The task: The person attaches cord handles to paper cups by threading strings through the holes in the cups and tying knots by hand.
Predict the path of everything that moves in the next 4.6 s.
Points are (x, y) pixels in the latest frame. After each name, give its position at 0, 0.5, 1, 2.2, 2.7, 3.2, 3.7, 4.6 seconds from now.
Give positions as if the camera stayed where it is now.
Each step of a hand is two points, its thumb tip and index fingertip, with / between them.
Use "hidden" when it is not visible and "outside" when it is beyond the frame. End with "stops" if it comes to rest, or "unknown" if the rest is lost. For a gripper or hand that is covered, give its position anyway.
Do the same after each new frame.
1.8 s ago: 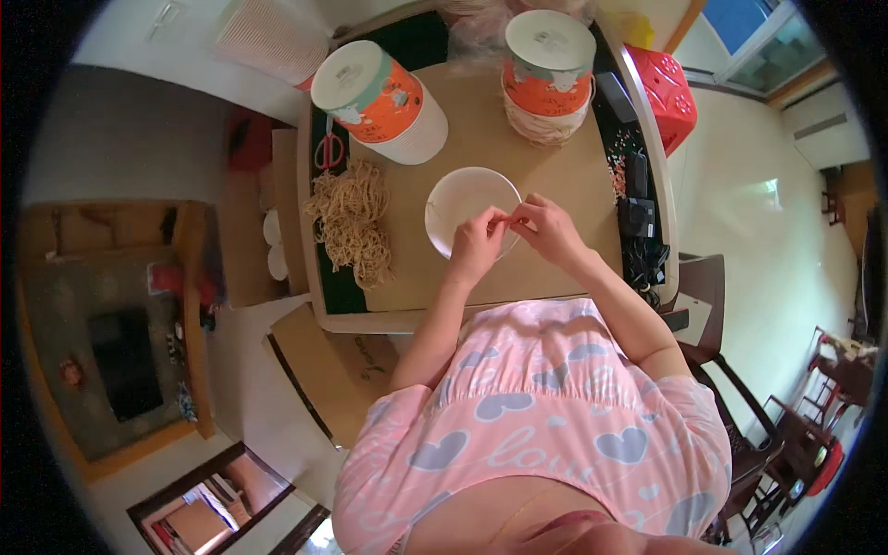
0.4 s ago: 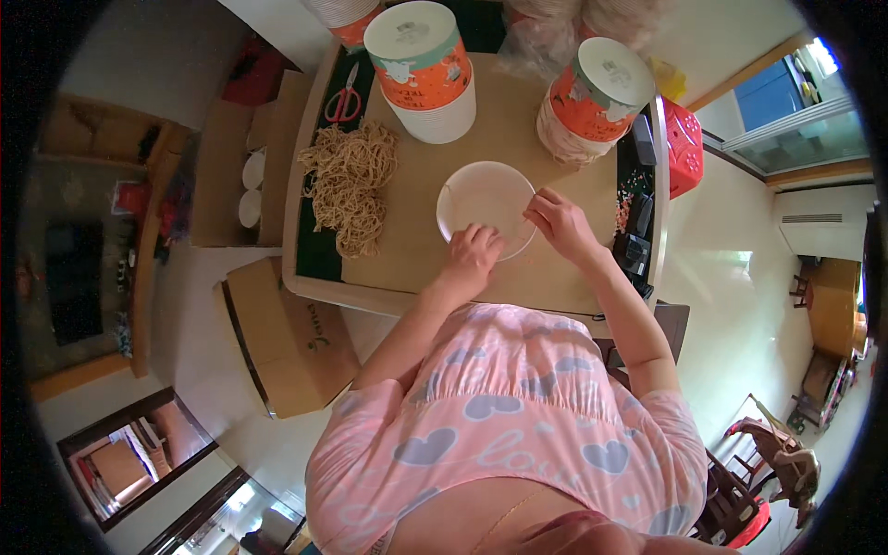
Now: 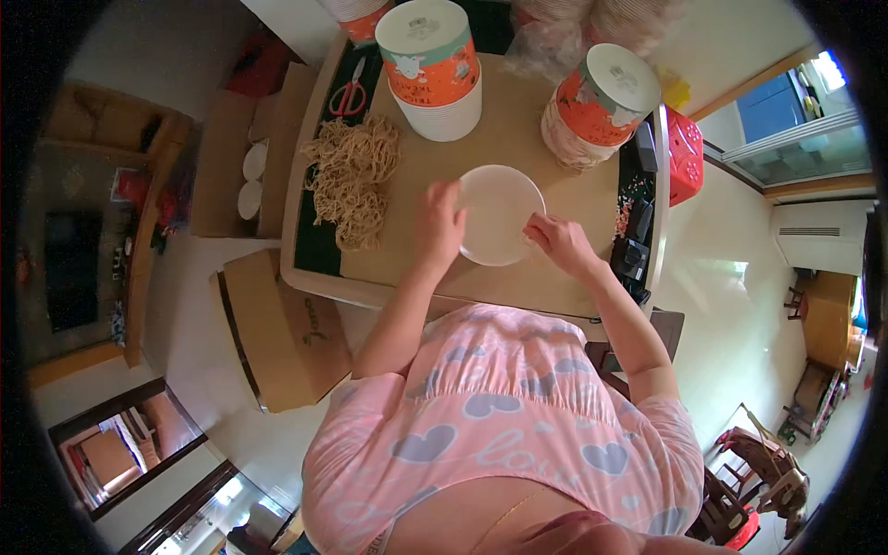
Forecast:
orange and green paper cup: (497, 215) (491, 216) (490, 215) (484, 218) stops
tan cord handle: (527, 233) (522, 234) (519, 244) (521, 230) (515, 229) (516, 231) (514, 226) (504, 230)
left hand: (472, 215)/(474, 200) (531, 245)/(522, 237) (508, 253)/(515, 248) (513, 227)/(515, 230) (509, 228)/(513, 230) (513, 232)/(516, 234) (506, 226)/(511, 224) (496, 230)/(498, 232)
right hand: (529, 230)/(535, 228) (532, 230)/(534, 227) (528, 225)/(531, 225) (529, 241)/(526, 230) (522, 233)/(524, 229) (522, 232)/(525, 228) (521, 230)/(525, 228) (514, 238)/(515, 226)

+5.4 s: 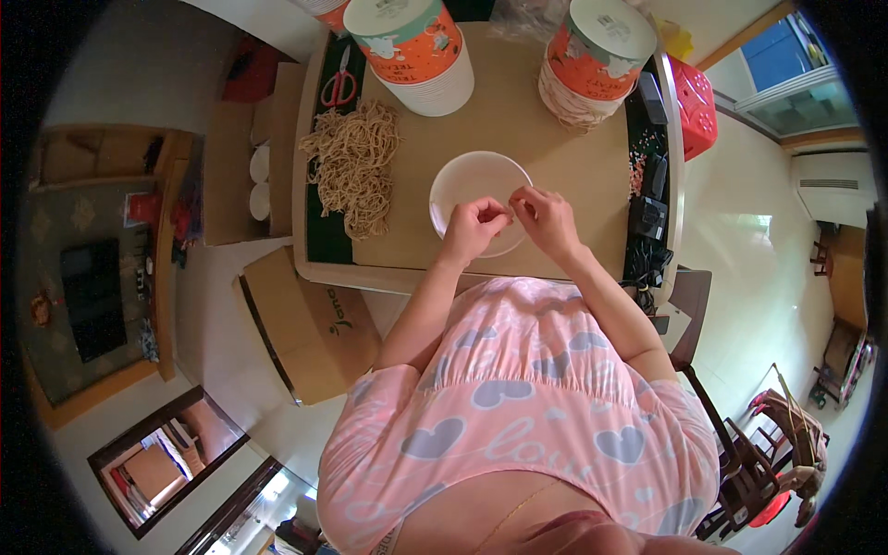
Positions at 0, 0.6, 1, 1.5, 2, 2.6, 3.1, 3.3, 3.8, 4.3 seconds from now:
orange and green paper cup: (480, 201) (480, 202) (480, 203) (494, 231) (495, 218) (507, 127) (600, 14) (603, 38) stops
tan cord handle: (509, 211) (507, 205) (515, 206) (513, 203) (452, 180) (497, 133) hidden hidden hidden hidden
left hand: (506, 214)/(507, 215) (500, 208)/(502, 209) (506, 216)/(508, 218) (487, 210)/(492, 212) (438, 192)/(441, 193) (459, 145)/(434, 97) (604, 44)/outside (607, 78)/(627, 42) outside (489, 411)/(540, 411)
right hand: (518, 205)/(519, 202) (517, 208)/(515, 201) (525, 206)/(527, 203) (537, 209)/(539, 204) (524, 164)/(525, 164) (578, 106)/(544, 72) (643, 14)/(633, 8) (655, 43)/(651, 31) unknown

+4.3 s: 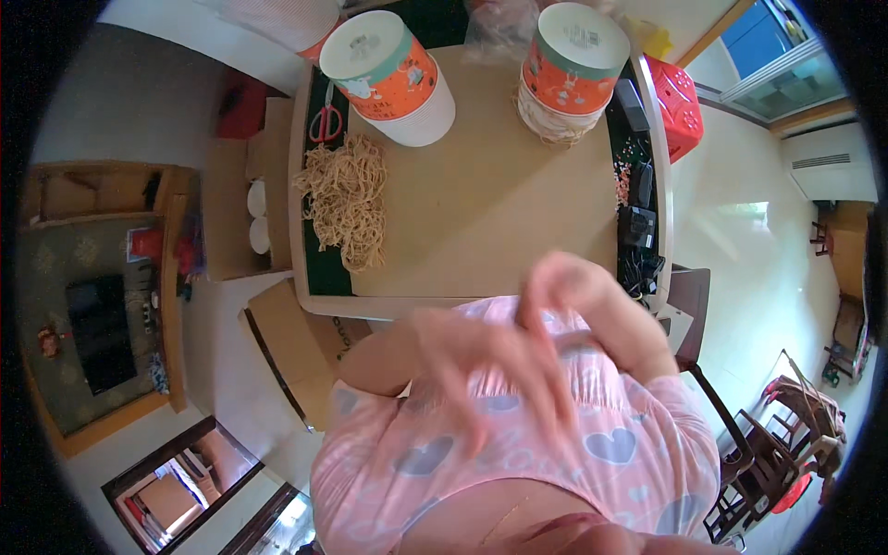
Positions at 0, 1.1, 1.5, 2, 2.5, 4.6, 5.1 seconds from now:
orange and green paper cup: (377, 65) (377, 65) (377, 65) (387, 46) (350, 12) (447, 241) (441, 228)
orange and green paper cup: hidden hidden hidden hidden hidden (521, 181) (481, 178)
orange and green paper cup: hidden hidden hidden hidden hidden (540, 164) (538, 144)
left hand: (478, 434)/(528, 432) (416, 229)/(424, 228) (365, 143)/(369, 136) (343, 96)/(346, 93) (316, 81)/(319, 67) (417, 235)/(413, 228) (376, 210)/(375, 209)
right hand: (576, 316)/(540, 322) (549, 211)/(547, 205) (480, 149)/(479, 119) (451, 118)/(451, 78) (442, 91)/(435, 47) (588, 155)/(596, 152) (584, 142)/(586, 130)

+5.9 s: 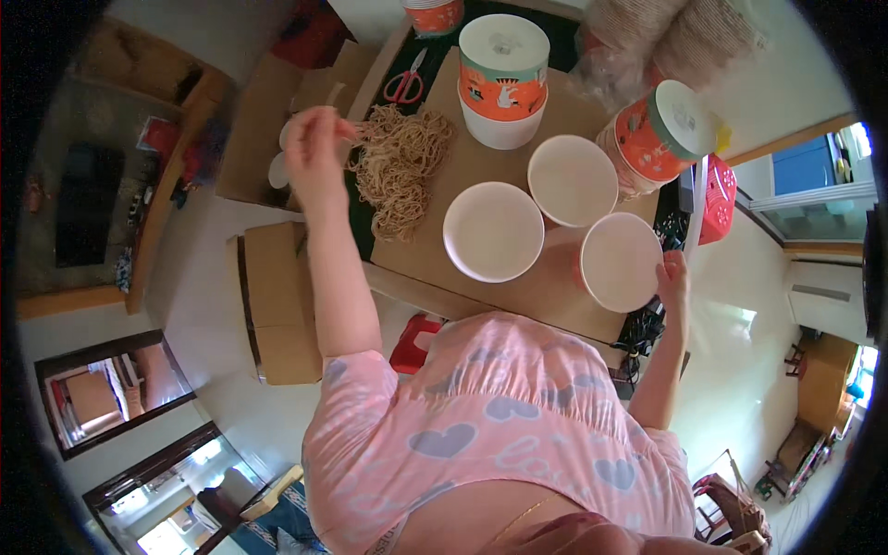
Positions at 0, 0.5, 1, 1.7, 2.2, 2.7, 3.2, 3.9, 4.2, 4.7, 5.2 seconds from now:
orange and green paper cup: (493, 232) (493, 232) (493, 232) (476, 247) (467, 242) (474, 246) stops
tan cord handle: (352, 139) (537, 260) (544, 289) (515, 261) (502, 278) (507, 275) (504, 276) stops
left hand: (325, 114)/(329, 113) (500, 260)/(497, 256) (517, 284)/(515, 280) (425, 239)/(423, 231) (413, 227)/(409, 219) (427, 229)/(421, 221) (436, 221)/(430, 215) (433, 225)/(432, 220) (435, 222)/(428, 215) (434, 224)/(429, 217) (432, 228)/(426, 220)
right hand: (661, 265)/(663, 260) (589, 274)/(587, 258) (575, 265)/(574, 264) (522, 272)/(524, 267) (510, 283)/(512, 280) stops

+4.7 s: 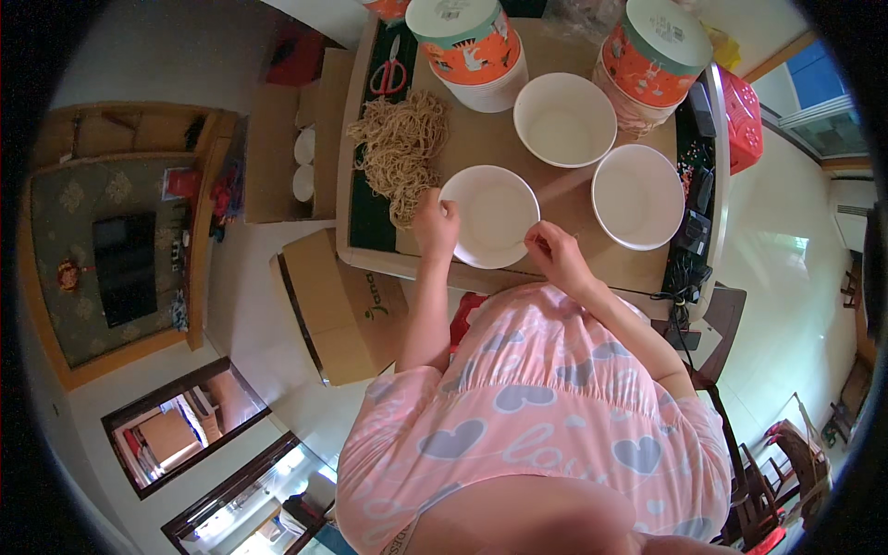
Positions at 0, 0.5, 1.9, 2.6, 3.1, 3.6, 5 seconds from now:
orange and green paper cup: (488, 216) (489, 215) (491, 212) (495, 210) (505, 211) (483, 242) (482, 206)
tan cord handle: (522, 241) (522, 243) (532, 220) (496, 231) (494, 234) hidden (526, 271)
left hand: (447, 202)/(441, 196) (447, 206)/(439, 200) (445, 212)/(443, 200) (476, 227)/(475, 212) (476, 219)/(471, 212) (416, 190)/(418, 185) (522, 268)/(518, 270)
right hand: (531, 246)/(534, 241) (530, 244)/(534, 240) (536, 231)/(534, 228) (502, 236)/(495, 219) (495, 238)/(490, 223) (494, 235)/(479, 219) (532, 275)/(533, 271)

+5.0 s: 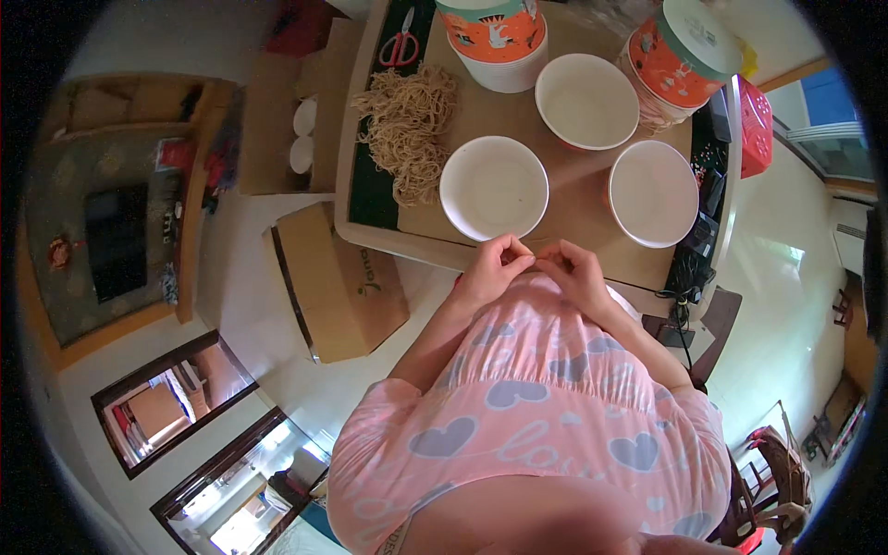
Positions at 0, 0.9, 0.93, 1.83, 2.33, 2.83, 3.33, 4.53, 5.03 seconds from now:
orange and green paper cup: (494, 189) (773, 232) (781, 223) (736, 120) (549, 175) (483, 188) (503, 190) (493, 206) (498, 205)
tan cord handle: (536, 259) (555, 251) (560, 249) (610, 254) (663, 260) (515, 219) (539, 210) (512, 267) (529, 265)
left hand: (532, 256)/(527, 258) (696, 241)/(710, 214) (716, 210)/(730, 183) (664, 103)/(672, 74) (544, 243)/(553, 210) (506, 235)/(510, 209) (533, 217)/(539, 205) (539, 219)/(538, 220) (539, 209)/(538, 214)
right hand: (542, 263)/(543, 260) (568, 253)/(568, 248) (572, 251)/(573, 249) (726, 350)/(723, 338) (591, 247)/(603, 237) (525, 234)/(535, 222) (549, 220)/(555, 211) (523, 266)/(521, 258) (542, 225)/(540, 208)

